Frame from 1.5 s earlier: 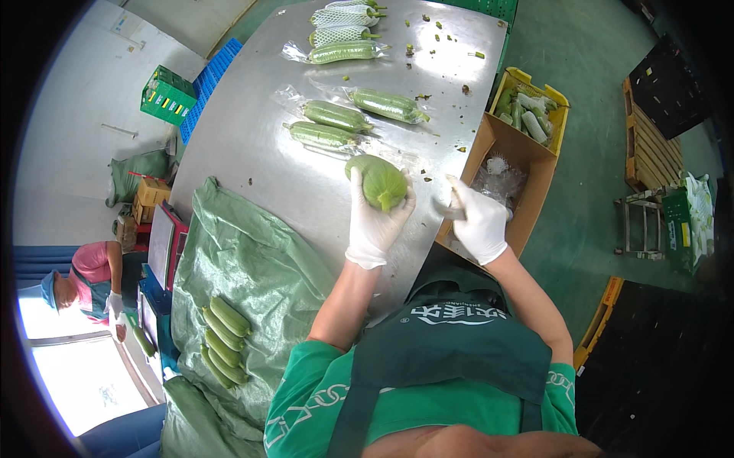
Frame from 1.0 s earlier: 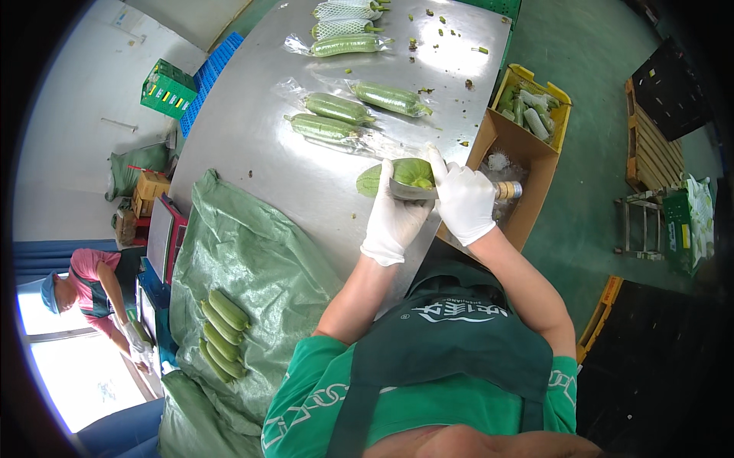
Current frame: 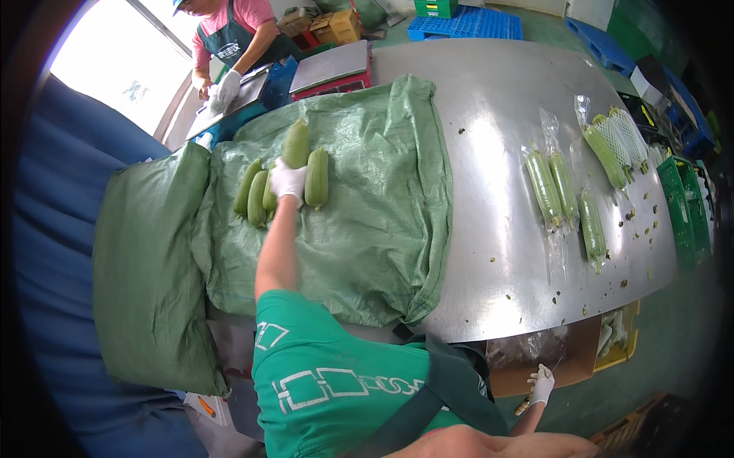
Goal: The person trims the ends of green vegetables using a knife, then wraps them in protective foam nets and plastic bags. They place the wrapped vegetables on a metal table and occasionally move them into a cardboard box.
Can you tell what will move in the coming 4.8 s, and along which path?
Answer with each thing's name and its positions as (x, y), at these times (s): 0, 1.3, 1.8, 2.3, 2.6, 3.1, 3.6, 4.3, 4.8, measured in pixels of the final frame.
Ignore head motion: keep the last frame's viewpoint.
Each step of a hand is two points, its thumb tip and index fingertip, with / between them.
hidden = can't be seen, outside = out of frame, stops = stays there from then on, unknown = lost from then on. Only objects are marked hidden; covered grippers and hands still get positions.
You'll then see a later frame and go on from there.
curved knife with wooden handle: (531, 395) (526, 379) (528, 352) (521, 357) (515, 363) (538, 347) (596, 369) (529, 383) (548, 343)
green gourd: (295, 149) (288, 177) stops
green gourd in clear plastic bag: (544, 188) (542, 227) (556, 284) (548, 279) (549, 274) (557, 285) (639, 349) hidden hidden
green gourd: (563, 185) (563, 185) (563, 185) (563, 185) (563, 185) (563, 185) (563, 185) (561, 189) (575, 262)
clear plastic bag: (550, 132) (550, 132) (550, 132) (550, 132) (550, 132) (550, 132) (550, 132) (551, 138) (611, 214)
left hand: (306, 166)/(284, 161) (524, 242)/(526, 213) (560, 280)/(561, 265) (552, 261)/(555, 262) (554, 252)/(556, 259) (566, 285)/(553, 266) (548, 297)/(551, 284) (577, 192)/(556, 168) (566, 291)/(570, 238)
right hand: (541, 364)/(539, 363) (527, 365)/(523, 361) (528, 342)/(523, 338) (518, 348)/(521, 343) (517, 355)/(523, 348) (539, 330)/(551, 319) (639, 375)/(630, 352) (540, 366)/(535, 359) (543, 329)/(542, 318)

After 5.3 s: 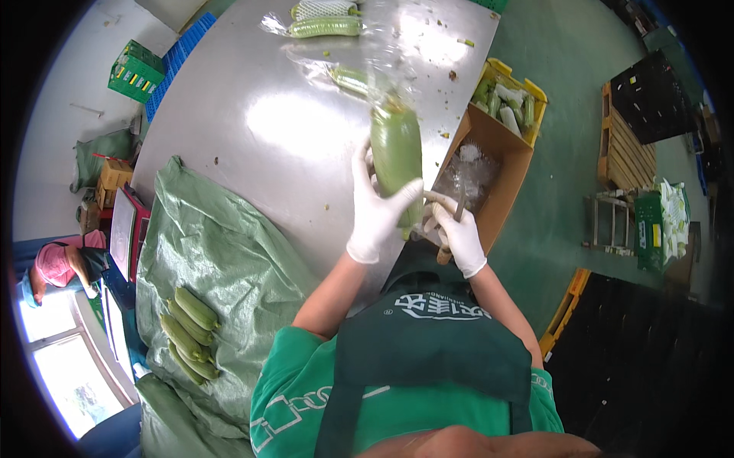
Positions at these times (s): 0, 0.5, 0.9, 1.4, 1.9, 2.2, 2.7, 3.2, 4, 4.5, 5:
curved knife with wooden handle: (455, 220) (452, 231) (438, 239) (444, 234) (436, 247) (443, 235) (454, 216) (445, 213) (410, 217) (428, 213) (417, 205)
green gourd: (397, 158) (384, 171) (370, 169) (371, 170) (371, 172) (364, 173) (363, 173) (387, 171) (385, 166) (378, 170) (379, 169)
clear plastic bag: (388, 78) (355, 90) (329, 78) (361, 71) (333, 127) (326, 130) (311, 123) (359, 119) (369, 120) stops
left hand: (420, 184)/(374, 139) (361, 154)/(397, 150) (341, 161)/(386, 156) (337, 157)/(394, 142) (346, 156)/(378, 154) (349, 157)/(369, 155) (362, 159)/(359, 153) (388, 158)/(384, 153) (396, 227)/(390, 210) (364, 212)/(362, 215) (382, 218)/(376, 201)
right hand: (435, 207)/(425, 198) (430, 222)/(423, 207) (426, 235)/(420, 214) (432, 237)/(431, 216) (426, 231)/(421, 214) (433, 220)/(430, 205) (449, 201)/(448, 176) (433, 215)/(430, 192) (403, 218)/(407, 213) (418, 208)/(423, 214) (401, 209)/(405, 200)

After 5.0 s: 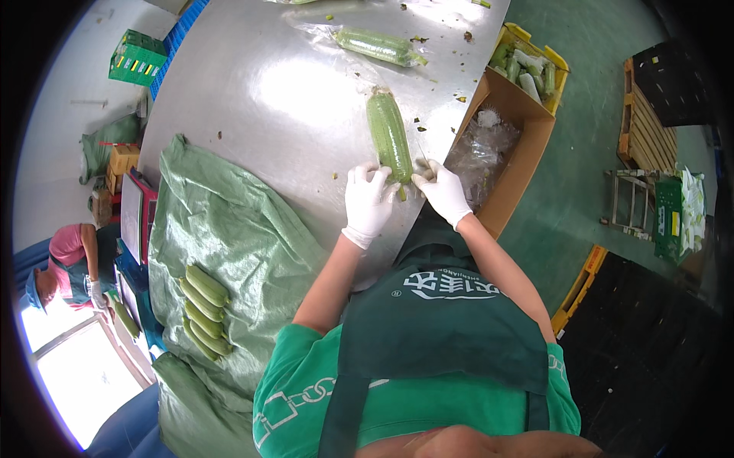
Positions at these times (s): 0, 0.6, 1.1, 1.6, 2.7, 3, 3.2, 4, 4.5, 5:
curved knife with wooden handle: (431, 173) (444, 177) (463, 165) (438, 185) (452, 130) (461, 124) (567, 121) (487, 149) (486, 151) (464, 164)
green gourd: (389, 135) (372, 140) (373, 150) (382, 163) (419, 163) (424, 169) (407, 201) (405, 186) (404, 171) (403, 178)
clear plastic bag: (374, 82) (359, 84) (357, 95) (366, 101) (430, 97) (444, 99) (514, 112) (513, 132) hidden hidden
left hand: (394, 187)/(387, 170) (358, 178)/(344, 168) (363, 158)/(371, 141) (366, 156)/(394, 155) (398, 155)/(431, 158) (411, 157)/(446, 167) (396, 212)/(425, 193) (407, 227)/(397, 161) (395, 194)/(380, 149) (374, 190)/(381, 158)
right hand: (415, 177)/(419, 167) (430, 173)/(428, 174) (445, 160)/(444, 160) (413, 166)/(425, 150) (449, 133)/(451, 120) (469, 117)/(471, 105) (557, 103)/(558, 96) (445, 151)/(436, 146) (451, 145)/(452, 146) (443, 149)/(444, 136)

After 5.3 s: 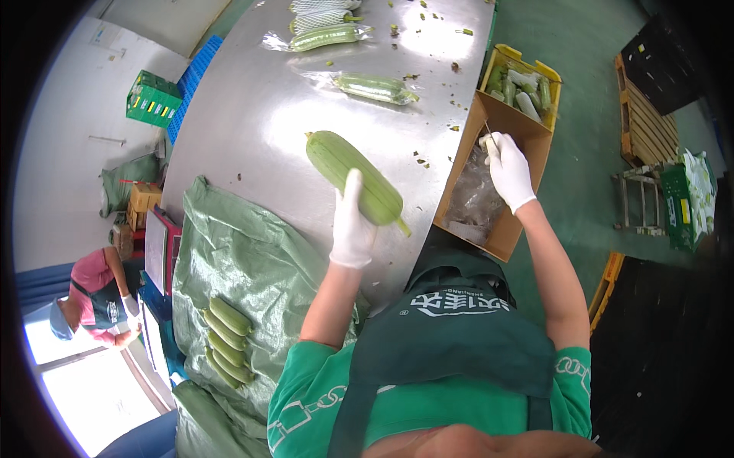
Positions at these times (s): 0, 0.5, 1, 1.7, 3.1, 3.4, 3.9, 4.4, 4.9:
curved knife with wooden handle: (493, 142) (449, 196) (456, 190) (520, 148) (350, 221) (357, 221) (372, 185) (360, 196) (378, 202)
green gourd: (354, 177) (392, 181) (392, 186) (361, 197) (256, 225) (261, 224) (264, 229) (267, 217) (294, 214)
left hand: (360, 177)/(358, 164) (376, 163)/(405, 162) (386, 166)/(410, 166) (351, 178)/(369, 172) (268, 208)/(291, 193) (272, 206)/(294, 193) (269, 211)/(290, 195) (289, 222)/(293, 186) (306, 233)/(303, 189)
right hand: (486, 150)/(483, 139) (436, 190)/(423, 161) (450, 168)/(440, 149) (506, 147)/(503, 140) (325, 220)/(328, 238) (331, 229)/(336, 242) (361, 191)/(352, 169) (366, 196)/(351, 179) (377, 193)/(363, 169)

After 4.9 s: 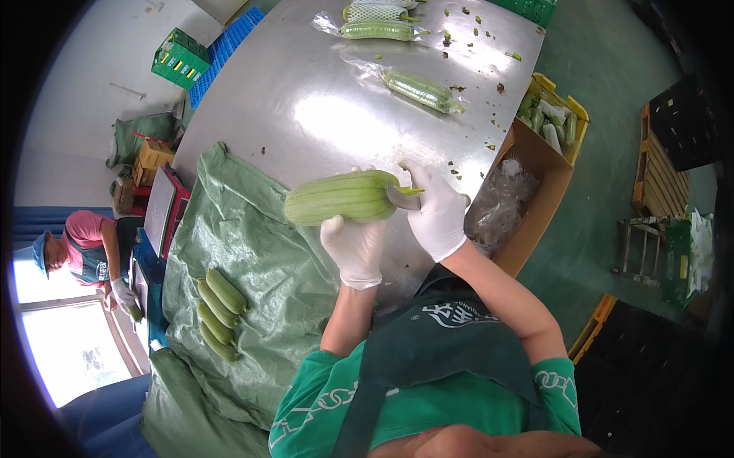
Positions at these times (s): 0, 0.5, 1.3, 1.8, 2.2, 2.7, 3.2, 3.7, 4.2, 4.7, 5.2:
curved knife with wooden handle: (413, 203) (486, 210) (551, 208) (514, 231) (505, 218) (495, 207) (496, 212) (499, 217) (504, 218) (500, 224) (479, 243)
green gourd: (343, 198) (251, 226) (203, 318) (209, 320) stops
green gourd: (420, 90) (420, 90) (420, 90) (414, 95) (423, 113) (458, 157) (451, 162) (457, 162) (458, 163) (425, 172) (404, 172)
clear plastic bag: (367, 71) (367, 71) (367, 71) (365, 79) (397, 67) (430, 60) (413, 65) (422, 63) (421, 61) (370, 73) (376, 116)
left hand: (337, 220)/(338, 175) (271, 225)/(275, 193) (201, 260)/(182, 266) (422, 85)/(382, 96) (419, 106)/(415, 105) (452, 174)/(427, 131) (457, 199)/(419, 136) (465, 202)/(425, 139) (468, 203)/(428, 140) (433, 183)/(434, 156) (389, 159)/(418, 151)
right hand: (412, 194)/(405, 167) (482, 175)/(475, 173) (553, 192)/(547, 185) (509, 225)/(503, 220) (496, 214)/(488, 202) (475, 202)/(471, 176) (469, 219)/(475, 179) (473, 223)/(478, 182) (471, 225)/(486, 179) (478, 219)/(472, 194) (474, 232)/(465, 212)

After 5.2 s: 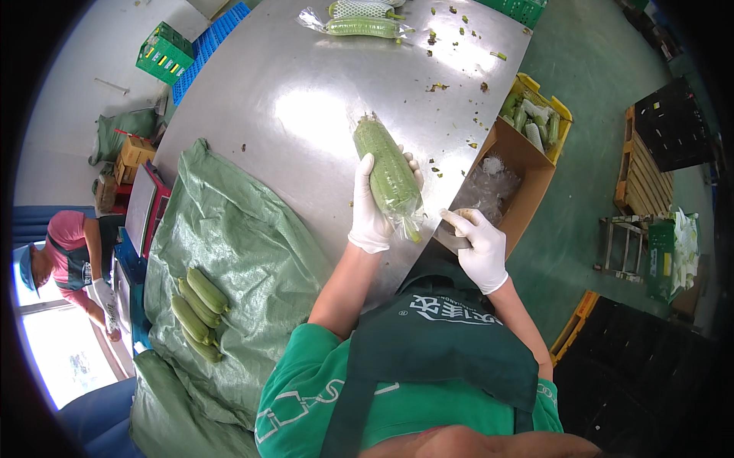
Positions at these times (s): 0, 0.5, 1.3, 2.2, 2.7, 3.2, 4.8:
curved knife with wooden handle: (461, 240) (459, 226) (529, 192) (457, 214) (439, 213) (423, 222) (463, 221)
green gourd: (387, 169) (387, 175) (389, 177) (425, 168) (415, 172) stops
clear plastic bag: (359, 112) (348, 141) (360, 121) (411, 103) (400, 99) stops
left hand: (371, 156)/(401, 148) (372, 156)/(394, 157) (397, 166)/(394, 159) (427, 168)/(409, 157) (423, 228)/(408, 217) (410, 222)/(405, 221) (383, 203)/(382, 207)
right hand: (456, 229)/(447, 210) (463, 221)/(447, 200) (518, 190)/(513, 182) (435, 214)/(441, 204) (428, 217)/(432, 203) (425, 223)/(429, 210) (447, 213)/(448, 219)

